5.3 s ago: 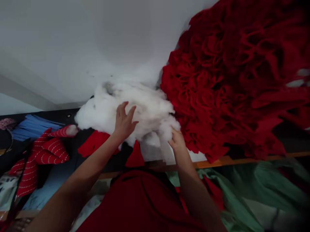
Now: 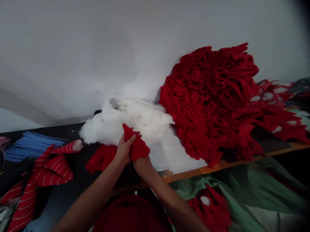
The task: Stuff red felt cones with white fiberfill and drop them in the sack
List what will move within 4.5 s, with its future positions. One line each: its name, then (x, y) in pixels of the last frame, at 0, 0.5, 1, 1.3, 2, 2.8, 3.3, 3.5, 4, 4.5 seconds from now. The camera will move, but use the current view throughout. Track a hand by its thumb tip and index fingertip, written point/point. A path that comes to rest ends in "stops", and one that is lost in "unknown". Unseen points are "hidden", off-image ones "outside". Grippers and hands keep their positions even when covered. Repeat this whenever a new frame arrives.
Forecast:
red felt cone: (136, 144) (131, 150) (126, 154) (126, 154) (129, 145) (133, 145) (131, 144) (136, 149) (138, 144) (133, 146)
large white fiberfill tuft: hidden hidden hidden (127, 174) hidden hidden (135, 155) hidden hidden hidden
left hand: (137, 135)/(133, 128) (125, 141)/(129, 135) (120, 146)/(124, 139) (124, 144)/(130, 136) (128, 134)/(130, 129) (129, 135)/(134, 136) (127, 135)/(133, 137) (131, 137)/(139, 140) (129, 153)/(132, 143) (129, 139)/(136, 139)
right hand: (132, 149)/(130, 139) (127, 155)/(127, 140) (124, 156)/(124, 147) (127, 156)/(124, 145) unknown

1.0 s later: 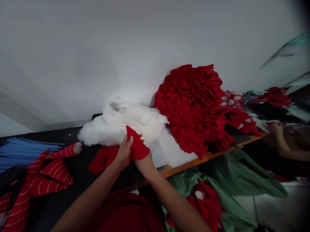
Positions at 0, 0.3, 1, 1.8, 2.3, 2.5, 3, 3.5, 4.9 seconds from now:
red felt cone: (137, 145) (139, 144) (139, 137) (142, 137) (140, 136) (145, 139) (147, 135) (142, 138) (114, 135)
large white fiberfill tuft: hidden (141, 160) hidden hidden (145, 145) hidden hidden hidden (120, 139)
left hand: (134, 135)/(136, 131) (138, 133)/(140, 128) (138, 127)/(137, 125) (138, 128)/(142, 130) (136, 129)/(142, 130) (141, 130)/(147, 132) (140, 143)/(143, 133) (139, 131)/(144, 132) (116, 131)/(116, 129)

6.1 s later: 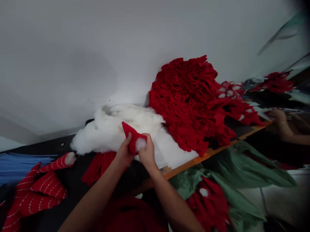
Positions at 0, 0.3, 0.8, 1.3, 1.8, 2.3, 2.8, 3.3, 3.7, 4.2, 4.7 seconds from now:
red felt cone: (132, 137) (137, 133) (139, 135) (139, 133) (137, 137) (134, 135) (135, 135) (138, 138) (138, 139) (134, 138) (135, 136)
small white fiberfill tuft: (140, 144) (139, 144) (137, 147) (137, 143) (136, 147) (136, 144) (135, 142) (139, 147) (138, 147) (137, 147) (135, 148)
left hand: (131, 133)/(135, 134) (137, 145)/(132, 136) (135, 149)/(134, 138) (134, 144)/(132, 134) (132, 141)/(131, 137) (131, 144)/(130, 137) (134, 146)/(132, 137) (134, 145)/(132, 136) (133, 145)/(133, 142) (132, 146)/(132, 139) (131, 144)/(130, 139)
right hand: (140, 148)/(140, 136) (140, 146)/(141, 135) (141, 146)/(141, 139) (145, 141)/(147, 136) (142, 143)/(143, 140) (139, 144)/(140, 136) (139, 145)/(139, 137) (143, 146)/(143, 140) (142, 146)/(141, 142) (140, 147)/(139, 138) (140, 145)/(138, 139)

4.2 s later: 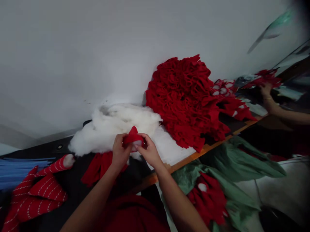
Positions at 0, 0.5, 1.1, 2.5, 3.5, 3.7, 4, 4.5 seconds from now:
red felt cone: (133, 136) (133, 134) (135, 137) (138, 138) (124, 138) (127, 137) (136, 133) (135, 136)
left hand: (131, 144)/(130, 138) (130, 142)/(129, 138) (133, 144)/(131, 141) (133, 145)/(134, 140) (121, 133)/(127, 130) (124, 133)/(132, 130) (130, 140)/(129, 131) (131, 142)/(130, 138)
right hand: (139, 145)/(137, 136) (139, 143)/(137, 137) (138, 142)/(140, 136) (144, 141)/(143, 136) (135, 143)/(136, 137) (133, 144)/(135, 137) (142, 142)/(141, 136) (141, 143)/(139, 137)

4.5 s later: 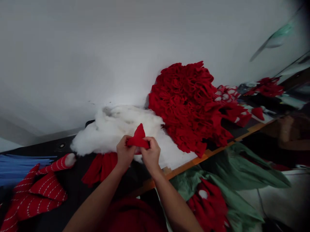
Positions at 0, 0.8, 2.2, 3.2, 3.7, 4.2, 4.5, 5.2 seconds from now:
red felt cone: (139, 138) (140, 138) (136, 136) (138, 137) (131, 141) (132, 143) (133, 142) (127, 142)
left hand: (134, 144)/(134, 140) (132, 148)/(135, 142) (132, 145)/(133, 140) (134, 145)/(135, 142) (127, 135)/(133, 134) (133, 140)/(134, 138) (131, 137)/(134, 133) (126, 135)/(130, 136)
right hand: (144, 145)/(143, 140) (147, 144)/(144, 138) (143, 143)/(143, 138) (141, 144)/(143, 136) (143, 146)/(144, 140) (137, 151)/(134, 140) (136, 154)/(130, 142) (140, 156)/(133, 147)

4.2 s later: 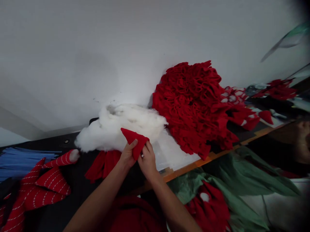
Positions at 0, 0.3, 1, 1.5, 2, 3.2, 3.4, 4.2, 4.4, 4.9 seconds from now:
red felt cone: (136, 141) (137, 140) (131, 140) (136, 141) (135, 138) (141, 146) (143, 144) stops
small white fiberfill tuft: (137, 149) (137, 149) (136, 148) (138, 145) (140, 141) hidden hidden hidden hidden hidden
left hand: (137, 139)/(137, 136) (135, 136)/(137, 131) (129, 133)/(134, 134) (134, 134)/(140, 137) (132, 131)/(138, 136) (136, 144)/(137, 134) (139, 146)/(136, 137) (144, 145)/(141, 140) (142, 144)/(140, 139) (147, 146)/(145, 141)
right hand: (140, 150)/(138, 139) (139, 152)/(134, 141) (143, 154)/(137, 145) (141, 150)/(136, 141) (137, 155)/(135, 148) (145, 146)/(147, 140) (149, 148)/(149, 142) (145, 147)/(148, 141) (149, 145)/(149, 140) (146, 147)/(149, 141)

